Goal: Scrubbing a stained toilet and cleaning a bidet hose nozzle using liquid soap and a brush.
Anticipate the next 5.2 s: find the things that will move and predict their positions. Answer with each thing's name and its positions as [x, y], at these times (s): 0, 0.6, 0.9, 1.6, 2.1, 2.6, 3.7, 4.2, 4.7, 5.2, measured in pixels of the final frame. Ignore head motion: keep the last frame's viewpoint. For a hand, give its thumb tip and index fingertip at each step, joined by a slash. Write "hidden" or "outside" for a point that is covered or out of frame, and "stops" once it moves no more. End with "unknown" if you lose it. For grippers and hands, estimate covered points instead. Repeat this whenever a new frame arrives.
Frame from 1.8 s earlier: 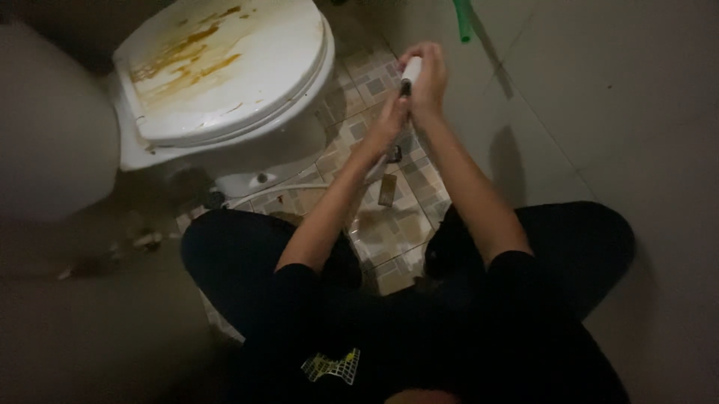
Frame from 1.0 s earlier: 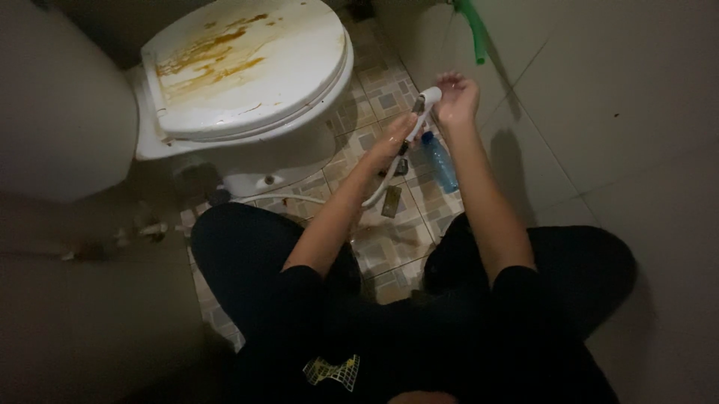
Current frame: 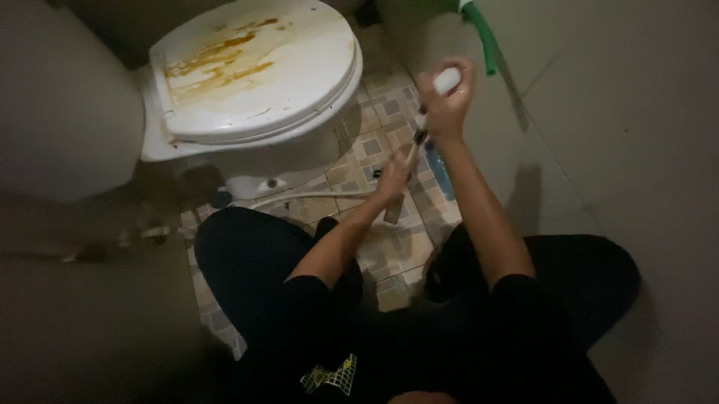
white bidet sprayer with hose: [438, 92] [442, 100] [444, 104] [427, 99] [430, 120] [445, 50] [322, 126] [328, 163] [306, 170] [252, 185]
left hand: [411, 166]/[411, 169] [425, 118]/[428, 128] [427, 112]/[431, 135] [415, 102]/[422, 123] [423, 121]/[427, 142] [384, 160]/[385, 152] [333, 166]/[322, 157] [335, 190]/[328, 180] [286, 193]/[274, 183] [196, 182]/[207, 186]
right hand: [421, 75]/[439, 66] [465, 69]/[452, 74] [474, 70]/[471, 71] [474, 83]/[473, 76] [444, 74]/[442, 65] [425, 49]/[461, 16] [319, 135]/[304, 103] [326, 165]/[332, 166] [306, 172]/[303, 168] [251, 182]/[254, 185]

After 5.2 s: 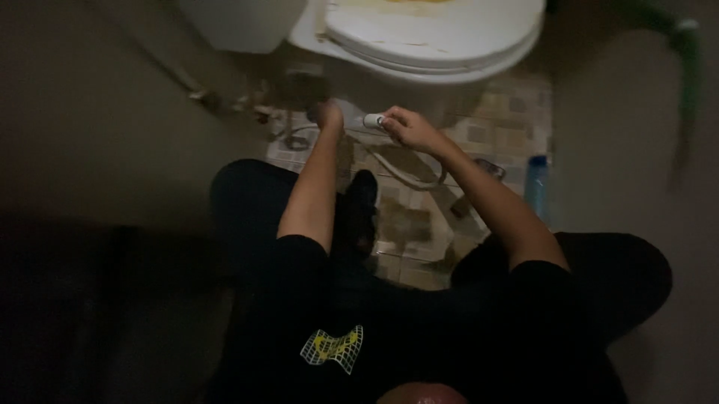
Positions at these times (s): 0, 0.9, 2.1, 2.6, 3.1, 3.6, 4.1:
white bidet sprayer with hose: [381, 122] [256, 81] [284, 106] [297, 104] [354, 38] [575, 16] [590, 126]
left hand: [325, 95]/[331, 104] [248, 81]/[249, 88] [273, 113]/[277, 79] [312, 95]/[303, 78] [329, 34]/[353, 18] [568, 29]/[558, 32] [583, 122]/[564, 140]
right hand: [383, 119]/[380, 123] [261, 77]/[264, 79] [283, 104]/[288, 107] [299, 98]/[302, 102] [359, 57]/[369, 22] [612, 29]/[606, 2] [626, 109]/[619, 107]

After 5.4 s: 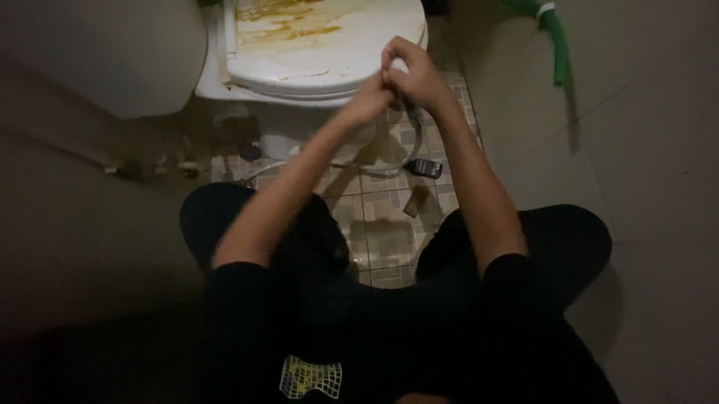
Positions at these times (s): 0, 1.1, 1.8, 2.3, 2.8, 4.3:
white bidet sprayer with hose: [399, 74] [475, 127] [456, 152] [455, 144] [440, 150] [479, 142]
blue plastic soap bottle: [472, 171] [472, 171] [472, 171] [472, 171] [472, 171] [488, 172]
left hand: [402, 85]/[404, 85] [431, 112]/[432, 120] [439, 165]/[427, 163] [437, 180]/[439, 172] [407, 189]/[420, 179] [424, 179]/[425, 172]
right hand: [385, 74]/[387, 65] [478, 103]/[476, 106] [449, 144]/[452, 137] [448, 133]/[448, 131] [433, 142]/[430, 140] [476, 179]/[492, 188]

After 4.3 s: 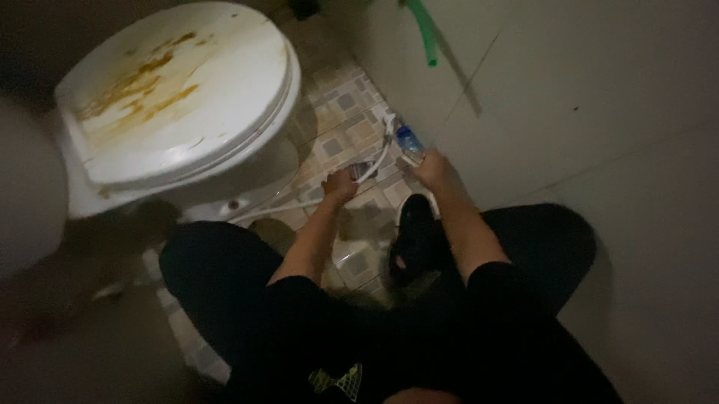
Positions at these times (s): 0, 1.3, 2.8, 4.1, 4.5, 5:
wooden scrub brush: hidden hidden [95, 69] [142, 114] stops
blue plastic soap bottle: [415, 150] [372, 151] [82, 101] [110, 112] [99, 101] [116, 84]
left hand: [357, 185]/[356, 178] [373, 146]/[372, 155] [79, 99]/[54, 92] [41, 143]/[48, 106] [71, 136]/[9, 111] [140, 115]/[74, 75]
right hand: [403, 167]/[422, 168] [375, 153]/[394, 143] [132, 84]/[129, 57] [159, 75]/[148, 72] [156, 63]/[160, 65] [131, 134]/[113, 103]

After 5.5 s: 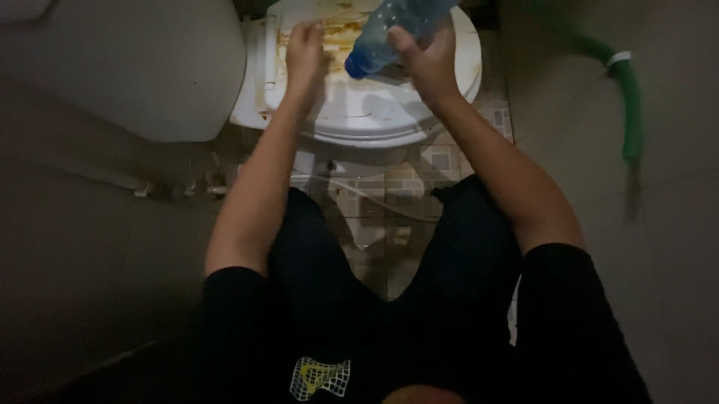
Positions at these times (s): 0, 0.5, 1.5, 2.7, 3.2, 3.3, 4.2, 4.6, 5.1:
wooden scrub brush: [391, 72] [367, 49] [192, 42] [291, 21] [401, 54] [394, 66] [356, 25] [351, 30] [329, 32]
blue plastic soap bottle: [395, 28] [428, 25] [283, 49] [245, 50] stops
left hand: [319, 26]/[322, 22] [368, 65]/[361, 36] [226, 54]/[205, 37] [296, 23]/[296, 7] [339, 60]/[327, 45] [326, 59]/[317, 46] [311, 61]/[309, 59] [304, 63]/[304, 63] [284, 47]/[279, 47]
right hand: [396, 36]/[407, 11] [434, 33]/[444, 17] [277, 22]/outside [309, 44]/[299, 35] [402, 84]/[401, 44] [401, 81]/[398, 52] [369, 42]/[367, 15] [365, 47]/[367, 17] [356, 40]/[351, 21]

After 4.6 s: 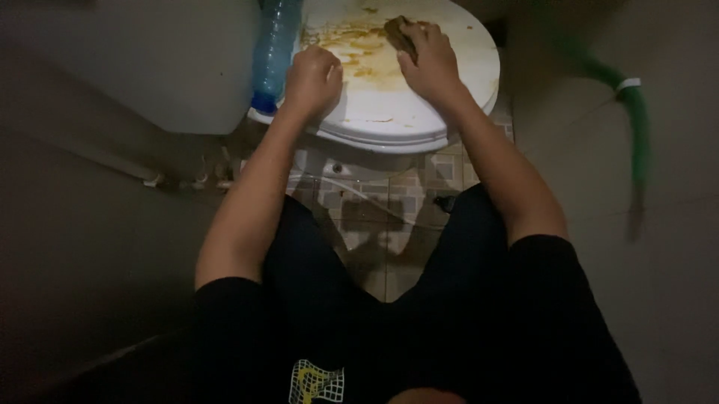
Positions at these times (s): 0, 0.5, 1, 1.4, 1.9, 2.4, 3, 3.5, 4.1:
white bidet sprayer with hose: [507, 195] [507, 195] [507, 195] [507, 195] [507, 195] [507, 195] [535, 180] [526, 182] [519, 150]
wooden scrub brush: [401, 37] [387, 35] [325, 74] [331, 73] [495, 76] [553, 130] [520, 141] [510, 153] [485, 90]
left hand: [338, 66]/[337, 66] [322, 48]/[316, 47] [266, 84]/[262, 87] [249, 92]/[243, 101] [448, 58]/[441, 61] [581, 110]/[561, 105] [549, 126]/[531, 128] [519, 132]/[520, 133] [483, 57]/[497, 66]
right hand: [400, 55]/[406, 25] [397, 47]/[392, 28] [337, 78]/[326, 64] [345, 74]/[330, 59] [496, 77]/[496, 62] [592, 118]/[580, 118] [564, 155]/[557, 160] [520, 183]/[515, 187] [519, 161]/[524, 155]

